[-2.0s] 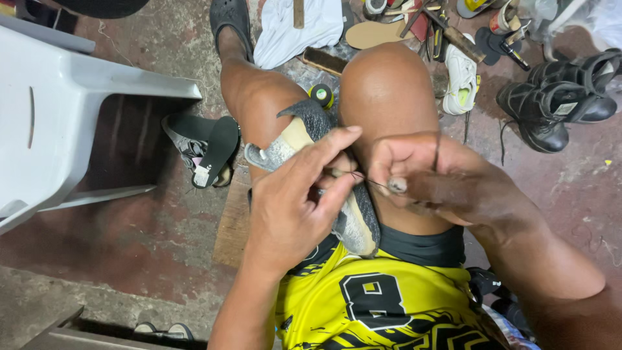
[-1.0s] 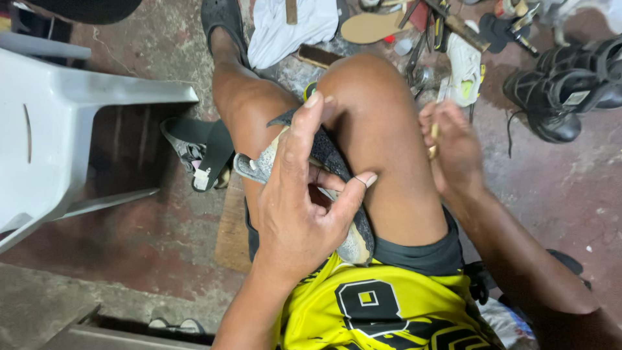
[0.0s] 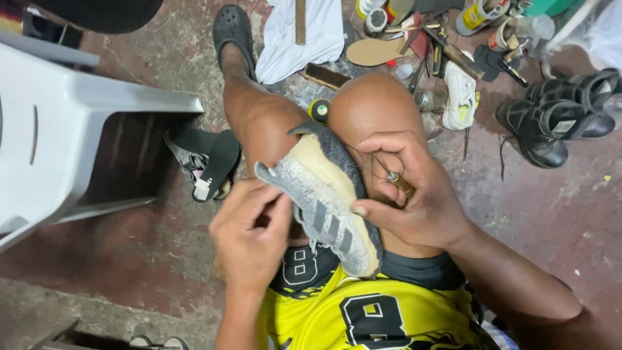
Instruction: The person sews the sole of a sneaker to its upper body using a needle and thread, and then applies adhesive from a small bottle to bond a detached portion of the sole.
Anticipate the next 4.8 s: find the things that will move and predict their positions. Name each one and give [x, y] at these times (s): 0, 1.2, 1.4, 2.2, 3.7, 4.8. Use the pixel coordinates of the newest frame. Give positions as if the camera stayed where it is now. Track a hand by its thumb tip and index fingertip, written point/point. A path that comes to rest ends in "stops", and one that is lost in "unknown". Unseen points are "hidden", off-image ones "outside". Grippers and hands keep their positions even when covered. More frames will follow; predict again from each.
gray knit sneaker with loose black sole: [326, 199] [331, 199] [329, 198] [328, 203] [326, 202] [325, 214]
wooden-handled stitching awl: [398, 181] [385, 162] [384, 163] [381, 169] [411, 170] hidden
black sewing thread: [372, 170] [362, 151] [263, 197] [265, 210] [366, 171] [264, 185]
left hand: [280, 194]/[275, 182] [258, 195]/[271, 202] [224, 195]/[230, 218] [192, 209]/[179, 219] [272, 199]/[268, 204] [294, 216]/[276, 237]
right hand: [357, 205]/[362, 146] [342, 180]/[351, 136] [340, 181]/[349, 135] [338, 190]/[348, 142] [390, 187]/[391, 192] [334, 196]/[341, 194]

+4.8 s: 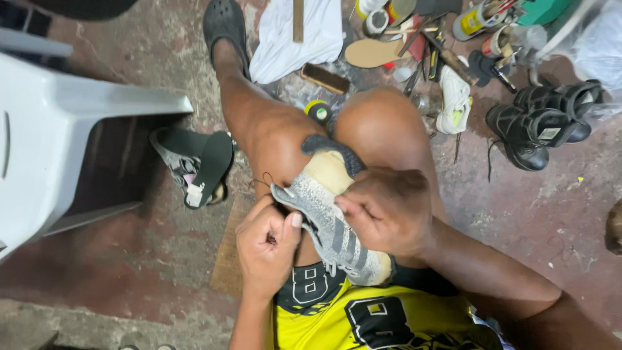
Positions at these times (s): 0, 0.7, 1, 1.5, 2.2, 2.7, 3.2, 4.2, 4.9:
gray knit sneaker with loose black sole: [332, 214] [333, 199] [328, 196] [331, 197] [340, 199] [336, 199] [334, 201] [340, 203] [339, 206]
wooden-handled stitching awl: hidden [439, 170] [419, 177] [422, 179] [392, 169] [371, 162] stops
black sewing thread: [266, 180] [379, 140] [395, 197] [395, 197] [395, 197] [395, 197] [395, 197] [393, 204] [392, 206]
left hand: [297, 213]/[277, 235] [299, 203]/[287, 187] [322, 193]/[319, 192] [329, 193]/[327, 193] [346, 190]/[340, 190] [346, 191]/[341, 187] [348, 194]/[345, 189] [276, 208]/[291, 204] [262, 217]/[275, 218]
right hand: [345, 196]/[353, 194] [419, 165]/[399, 153] [389, 172]/[365, 155] [393, 178]/[367, 158] [392, 172]/[374, 162] [406, 174]/[377, 156] [390, 170]/[385, 164] [386, 165]/[389, 154] [381, 171]/[388, 158]

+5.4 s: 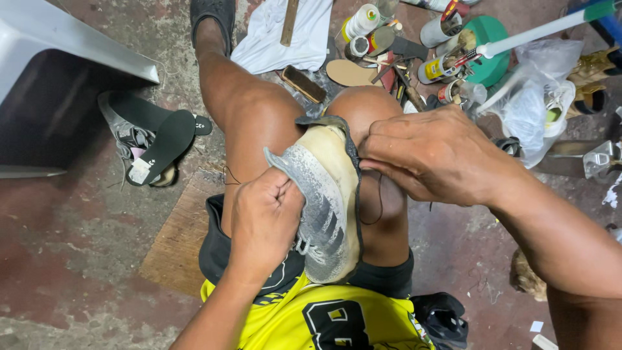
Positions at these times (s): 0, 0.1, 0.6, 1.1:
right hand: [370, 169]/[378, 155] [374, 171]/[376, 159] [378, 172]/[381, 158] [378, 164]/[398, 149]

